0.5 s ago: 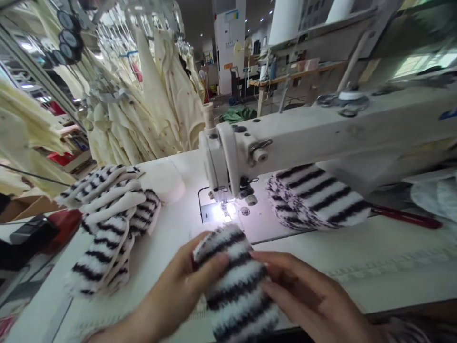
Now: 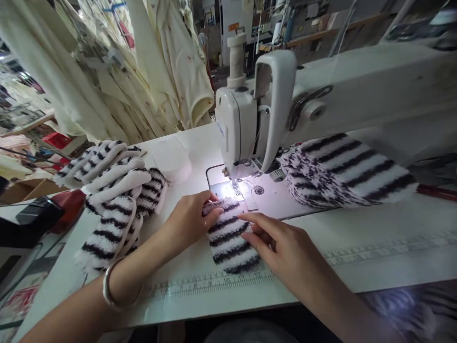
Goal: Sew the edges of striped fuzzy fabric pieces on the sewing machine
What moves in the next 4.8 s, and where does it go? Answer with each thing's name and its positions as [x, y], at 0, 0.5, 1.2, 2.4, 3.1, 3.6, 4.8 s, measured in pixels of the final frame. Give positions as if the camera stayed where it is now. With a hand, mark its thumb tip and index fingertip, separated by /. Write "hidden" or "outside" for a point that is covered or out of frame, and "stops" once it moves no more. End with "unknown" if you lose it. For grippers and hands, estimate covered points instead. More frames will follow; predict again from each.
black-and-white striped fuzzy piece: [230, 236] [231, 236] [233, 229] [232, 214] [230, 206] [225, 190] [231, 197]
left hand: [221, 210]/[218, 208] [220, 199]/[218, 204] [219, 197]/[221, 190] [222, 220]/[226, 221] [226, 228]/[243, 227] [221, 207]/[237, 203] [225, 205]/[234, 203]
right hand: [248, 230]/[236, 218] [251, 233]/[233, 215] [259, 226]/[238, 210] [269, 216]/[242, 213] [261, 250]/[240, 230] [256, 221]/[234, 208] [266, 209]/[240, 200]

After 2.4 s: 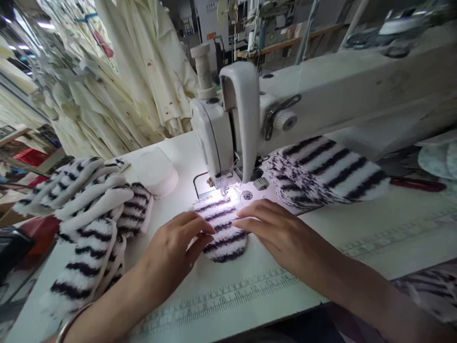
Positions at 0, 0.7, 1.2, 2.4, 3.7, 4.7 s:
black-and-white striped fuzzy piece: [221, 227] [219, 218] [213, 201] [219, 207] [219, 209] [204, 185]
left hand: [212, 235]/[216, 235] [216, 244]/[234, 240] [210, 219]/[226, 214] [214, 217]/[223, 214] [226, 232]/[233, 232] [208, 206]/[215, 204]
right hand: [258, 225]/[231, 225] [254, 264]/[232, 243] [246, 233]/[224, 219] [256, 217]/[229, 209] [291, 245]/[250, 223] [267, 231]/[232, 210]

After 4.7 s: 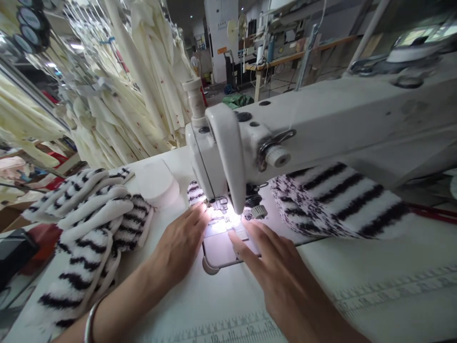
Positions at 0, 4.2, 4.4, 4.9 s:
black-and-white striped fuzzy piece: [344, 198] [344, 198] [339, 191] [358, 197]
white oval lining piece: [154, 179] [207, 235] [225, 259] [219, 271]
left hand: [205, 225]/[212, 223] [178, 209]/[177, 217] [222, 277]/[222, 283] [177, 224]/[177, 223]
right hand: [267, 260]/[229, 232] [442, 242]/[397, 223] [389, 204]/[367, 215] [268, 308]/[243, 280]

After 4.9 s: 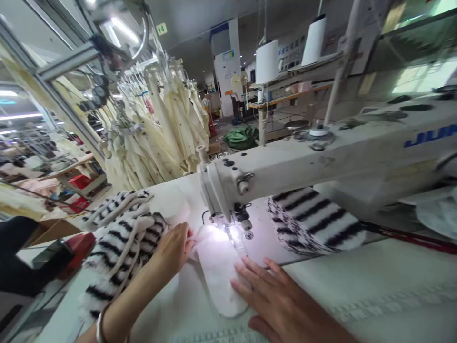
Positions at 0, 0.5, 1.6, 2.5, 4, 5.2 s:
black-and-white striped fuzzy piece: [318, 217] [318, 217] [244, 321] [231, 291] [225, 267] [224, 265]
white oval lining piece: [221, 272] [231, 299] hidden hidden hidden hidden
white oval lining piece: [194, 242] [179, 212] [167, 206] stops
left hand: [190, 238]/[190, 237] [177, 213]/[183, 210] [232, 285]/[234, 284] [219, 259]/[214, 261] [215, 261]/[228, 242] [214, 276]/[216, 283]
right hand: [258, 303]/[240, 282] [326, 250]/[313, 241] unknown

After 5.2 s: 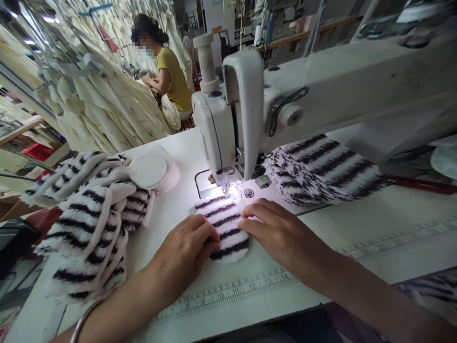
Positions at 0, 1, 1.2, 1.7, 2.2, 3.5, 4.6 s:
black-and-white striped fuzzy piece: [223, 227] [216, 207] [214, 202] [212, 195] [211, 203] [219, 206] [204, 186]
left hand: [213, 240]/[216, 246] [219, 228]/[232, 222] [218, 217]/[231, 211] [214, 208]/[227, 201] [211, 208]/[221, 206] [229, 230]/[234, 224] [223, 203]/[228, 203]
right hand: [256, 223]/[242, 234] [256, 245]/[230, 227] [252, 233]/[227, 218] [251, 206]/[236, 208] [252, 232]/[225, 213] [295, 237]/[255, 218] [258, 218]/[230, 205]

